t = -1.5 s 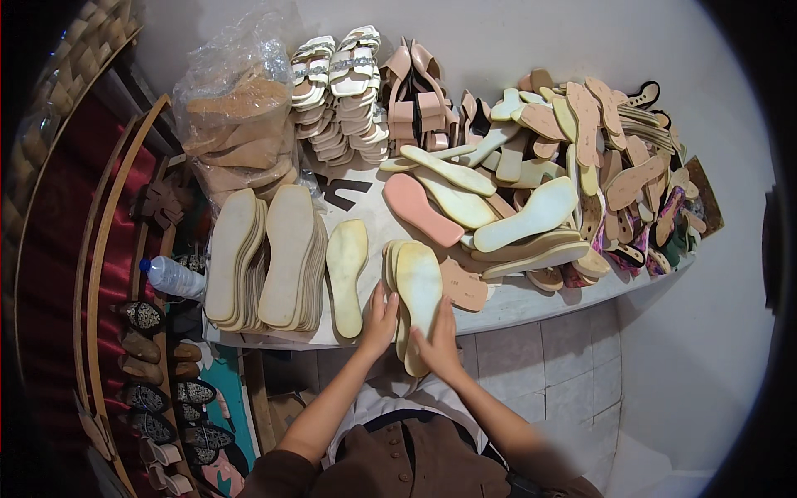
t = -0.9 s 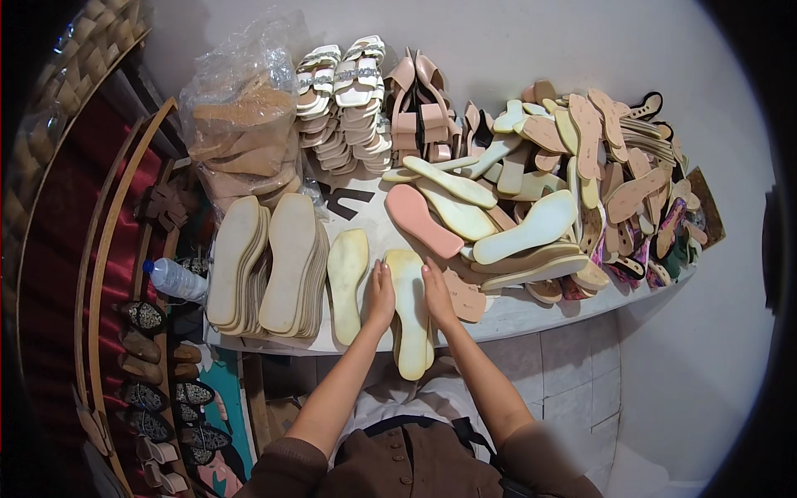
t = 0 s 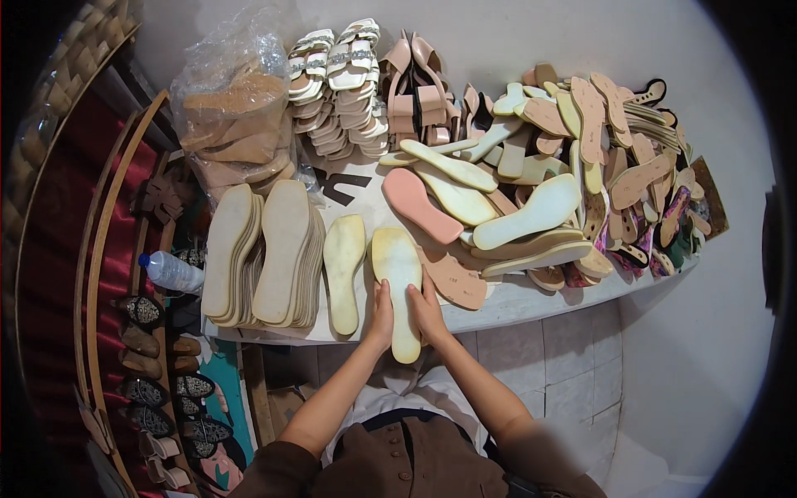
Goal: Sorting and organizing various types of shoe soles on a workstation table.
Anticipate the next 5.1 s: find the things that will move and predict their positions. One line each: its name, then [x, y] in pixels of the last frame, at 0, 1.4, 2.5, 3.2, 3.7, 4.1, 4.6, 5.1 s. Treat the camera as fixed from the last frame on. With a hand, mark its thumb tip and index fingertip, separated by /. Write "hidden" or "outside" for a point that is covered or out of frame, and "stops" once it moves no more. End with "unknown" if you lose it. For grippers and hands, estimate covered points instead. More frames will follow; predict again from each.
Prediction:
stack of cream soles: [400, 291] [393, 281] [403, 268] [398, 280] [401, 264] [386, 278] [401, 285] [397, 289]
white sole with peach face: [452, 279] [452, 279] [456, 270] [462, 256] [429, 258] [406, 258] [400, 274] [399, 283]
left hand: [383, 281]/[391, 275] [381, 278]/[380, 270] [408, 280]/[386, 259] [411, 294]/[368, 272] [409, 298]/[377, 264] [404, 313]/[375, 294] [407, 328]/[374, 318] [366, 260]/[373, 257]
right hand: [411, 286]/[421, 267] [391, 283]/[417, 262] [473, 261]/[473, 259] [498, 252]/[491, 248] [463, 223]/[447, 222] [434, 224]/[422, 208] [422, 281]/[419, 260] [426, 256]/[421, 253]

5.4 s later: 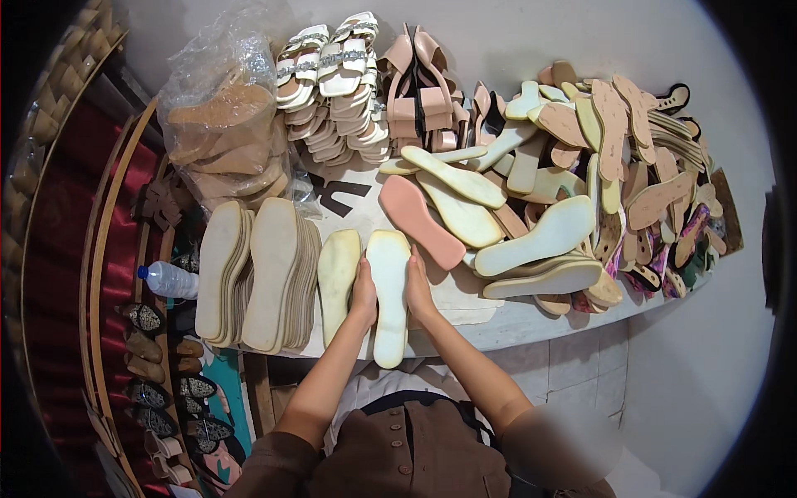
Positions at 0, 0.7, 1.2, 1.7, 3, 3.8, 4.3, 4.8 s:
bunch of beige and cream soles: [543, 278] [543, 278] [543, 278] [543, 278] [549, 273] [540, 280] [543, 277] [530, 216]
narrow cream sole: [453, 177] [453, 177] [453, 177] [446, 172] [546, 231] hidden hidden hidden
left hand: [361, 260]/[376, 255] [358, 334]/[368, 330] [364, 355]/[373, 337] [418, 287]/[396, 270] [503, 279]/[510, 229] [505, 302]/[523, 278] [508, 289]/[529, 257] [533, 264]/[500, 223]
right hand: [420, 267]/[423, 258] [376, 221]/[387, 225] [362, 228]/[376, 232] [460, 189]/[462, 182] [561, 261]/[559, 236] [563, 310]/[558, 278] [566, 305]/[568, 258] [543, 292]/[571, 226]

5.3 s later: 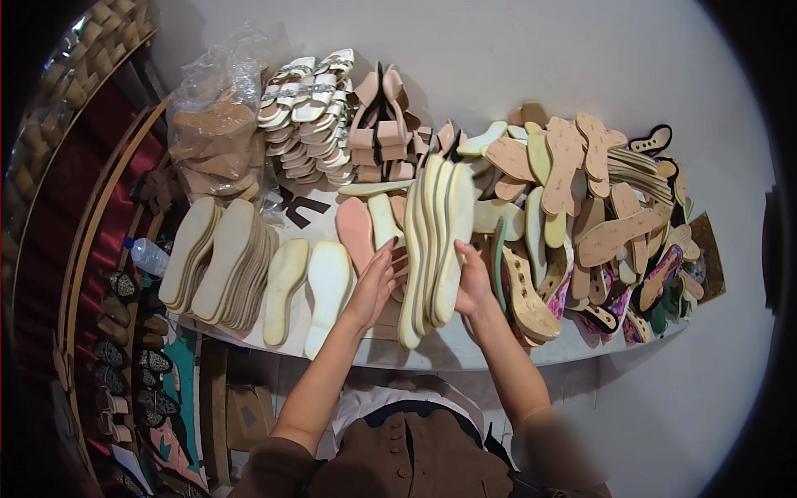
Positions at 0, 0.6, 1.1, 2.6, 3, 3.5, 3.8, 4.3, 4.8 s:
bunch of beige and cream soles: [435, 249] [344, 297] [339, 291] [334, 301] stops
left hand: [387, 255]/[390, 240] [295, 283]/[302, 272] [307, 290]/[311, 278] [282, 375]/[284, 351] [267, 371]/[282, 347] [278, 263]/[291, 256] [297, 248]/[316, 246] [284, 266]/[305, 258] [304, 285]/[314, 270]
right hand: [456, 242]/[427, 239] [342, 291]/[350, 280] [345, 289]/[362, 265] [316, 211]/[311, 233] [350, 195]/[332, 209] [368, 246]/[361, 233] [357, 234]/[348, 227] [378, 262]/[369, 248] [364, 289]/[364, 271]

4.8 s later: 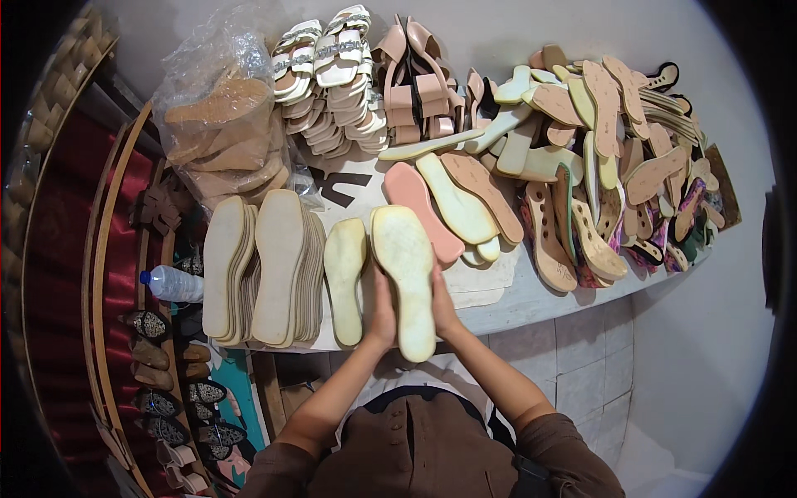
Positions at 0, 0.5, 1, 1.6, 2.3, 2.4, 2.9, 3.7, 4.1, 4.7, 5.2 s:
left hand: [376, 273]/[376, 252] [363, 252]/[379, 244] [378, 281]/[396, 271] [371, 257]/[388, 249] unknown
right hand: [443, 262]/[431, 242] [436, 236]/[421, 222] [437, 269]/[422, 259] [436, 243]/[421, 229] [435, 246]/[415, 238] [436, 246]/[416, 238] [432, 246]/[424, 235] [367, 361]/[361, 327] [361, 307]/[371, 286] [355, 324]/[367, 298] [462, 254]/[456, 231]

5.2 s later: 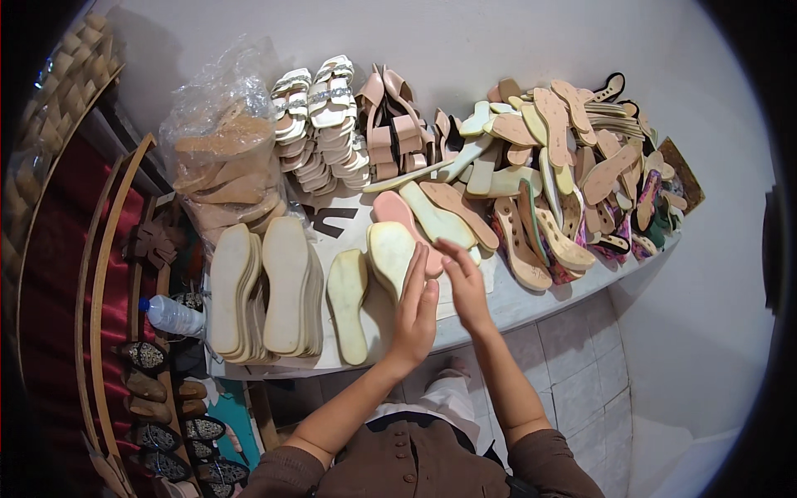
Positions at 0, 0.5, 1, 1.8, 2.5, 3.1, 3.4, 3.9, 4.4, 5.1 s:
cream sole with yellow edge: [438, 218] [449, 215] [480, 213] [401, 267] [401, 280] stops
pink sole: [401, 220] [401, 220] [401, 220] [401, 220] [401, 220] [401, 220] [458, 175] [447, 179] stops
pair of off-white soles: hidden hidden [436, 219] [436, 219] [436, 219] [436, 215] [467, 195] [486, 207] [490, 234] [476, 240]
left hand: [433, 284]/[425, 251] [485, 249]/[463, 231] [506, 267]/[474, 231] [433, 309]/[404, 284] [485, 284]/[468, 264] [476, 292]/[462, 276] [480, 261]/[463, 254] [475, 222]/[483, 221] [462, 242]/[482, 243] [460, 231]/[479, 239]
right hand: [449, 258]/[441, 241] [471, 227]/[471, 217] [480, 174]/[475, 171] [411, 232]/[403, 217] [459, 269]/[448, 252] [451, 243]/[433, 234] [494, 211]/[485, 195] [511, 267]/[510, 247] [497, 235]/[495, 217] [481, 209]/[469, 195]

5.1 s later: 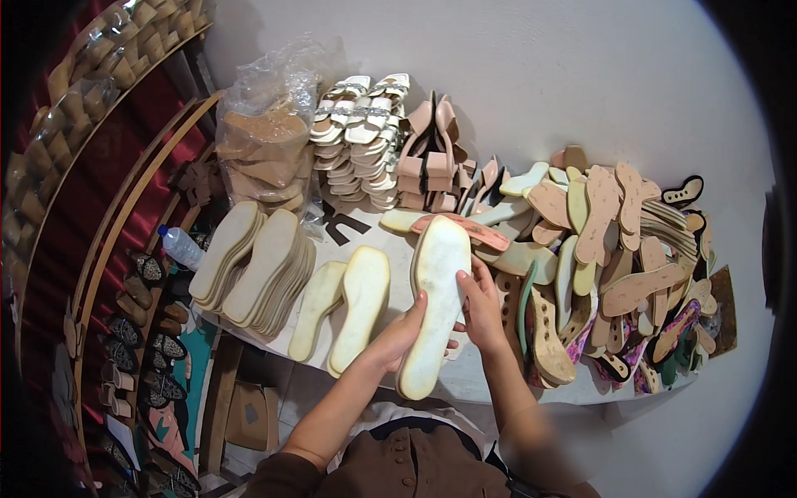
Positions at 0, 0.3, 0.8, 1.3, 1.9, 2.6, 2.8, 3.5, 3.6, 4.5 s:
pair of off-white soles: [435, 304] [385, 295] [369, 304] [371, 305] [374, 307] [370, 306] [365, 308] [353, 308] stops
cream sole with peach face: [461, 271] [461, 271] [461, 271] [461, 271] [461, 271] [461, 271] [461, 271] [459, 271] [462, 266] [416, 320]
left hand: [421, 289]/[449, 302] [381, 316]/[365, 289] [361, 325]/[355, 300] [345, 259]/[371, 263] [326, 263]/[345, 259] [332, 308]/[358, 301] [323, 311]/[344, 298] [408, 324]/[408, 291] [442, 324]/[443, 298] [419, 334]/[418, 325]
right hand: [459, 275]/[458, 255] [406, 262]/[416, 249] [390, 276]/[407, 263] [411, 270]/[405, 261] unknown

